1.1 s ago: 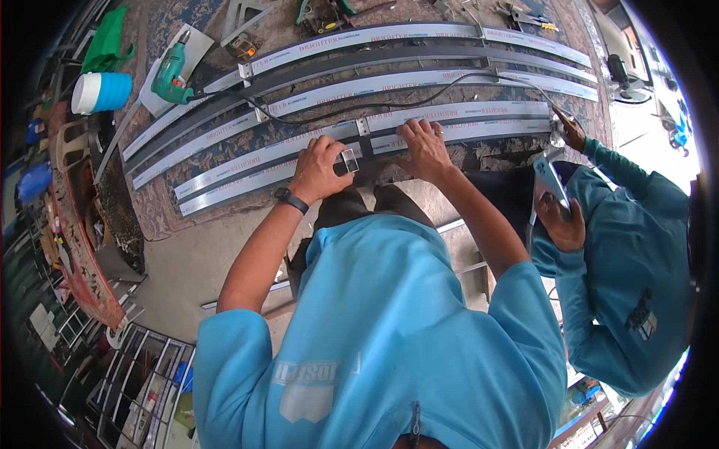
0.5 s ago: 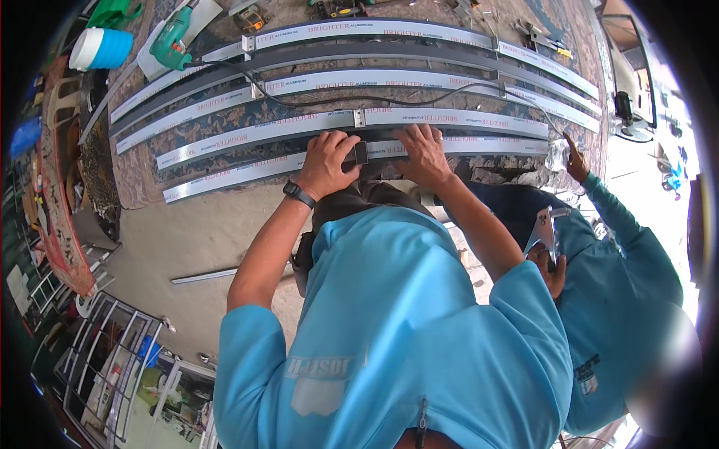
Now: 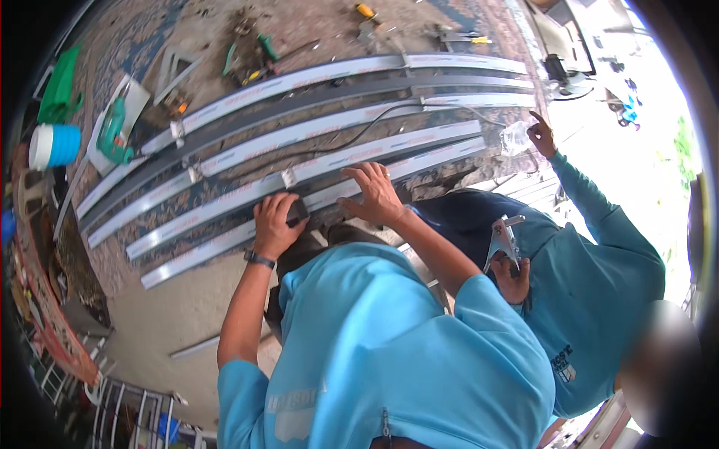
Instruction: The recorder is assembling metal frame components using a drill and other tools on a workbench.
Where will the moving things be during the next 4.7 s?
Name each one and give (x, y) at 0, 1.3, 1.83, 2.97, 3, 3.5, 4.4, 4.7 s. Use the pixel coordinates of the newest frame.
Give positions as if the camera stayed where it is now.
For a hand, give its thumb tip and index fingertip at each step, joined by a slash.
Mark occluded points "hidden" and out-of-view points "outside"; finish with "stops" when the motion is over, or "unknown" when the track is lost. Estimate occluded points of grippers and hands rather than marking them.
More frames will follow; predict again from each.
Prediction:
small metal bracket: (298, 211) (363, 145) (358, 149) (387, 224) (390, 228) (398, 247) (381, 242) (394, 238)
green-handled tin snips: (249, 43) (243, 38) (223, 13) (323, 240) (330, 242) (348, 253) (337, 255) (350, 242)
left hand: (305, 221)/(298, 197) (281, 49)/(236, 44) (240, 11)/(247, 8) (309, 272)/(321, 238) (313, 274)/(326, 239) (329, 282)/(335, 260) (317, 282)/(326, 248) (324, 267)/(337, 237)
right hand: (346, 201)/(346, 172) (382, 134)/(371, 133) (367, 143)/(365, 138) (395, 230)/(399, 223) (398, 234)/(402, 227) (403, 251)/(409, 242) (392, 234)/(397, 228) (401, 227)/(404, 221)

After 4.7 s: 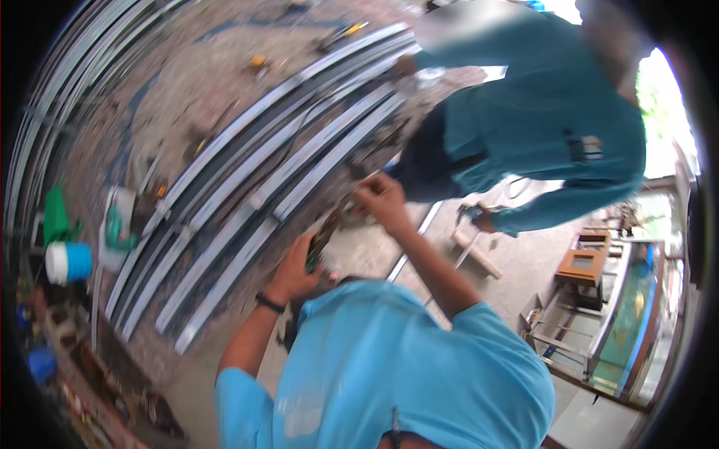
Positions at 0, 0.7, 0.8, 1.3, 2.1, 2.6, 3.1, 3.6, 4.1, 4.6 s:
small metal bracket: (357, 203) (360, 157) (363, 157) (376, 157) (356, 192) (344, 216) (335, 233) (346, 253) (356, 270) hidden
green-handled tin snips: (327, 230) (337, 184) (333, 190) (344, 183) (334, 229) (322, 244) (316, 258) (232, 240) (182, 118) (178, 118)
left hand: (318, 265)/(313, 230) (325, 213)/(323, 186) (328, 210)/(326, 183) (333, 206)/(334, 182) (327, 264)/(322, 239) (322, 278)/(315, 251) (318, 290)/(307, 271) (243, 240)/(246, 231) (198, 122)/(174, 131) (163, 233)/(148, 229)
right hand: (355, 189)/(358, 186) (360, 156)/(359, 166) (364, 156)/(364, 165) (375, 152)/(374, 163) (359, 199)/(357, 208) (343, 212)/(345, 222) (336, 232)/(337, 240) (360, 241)/(354, 243) (366, 255)/(348, 271) (324, 246)/(314, 250)

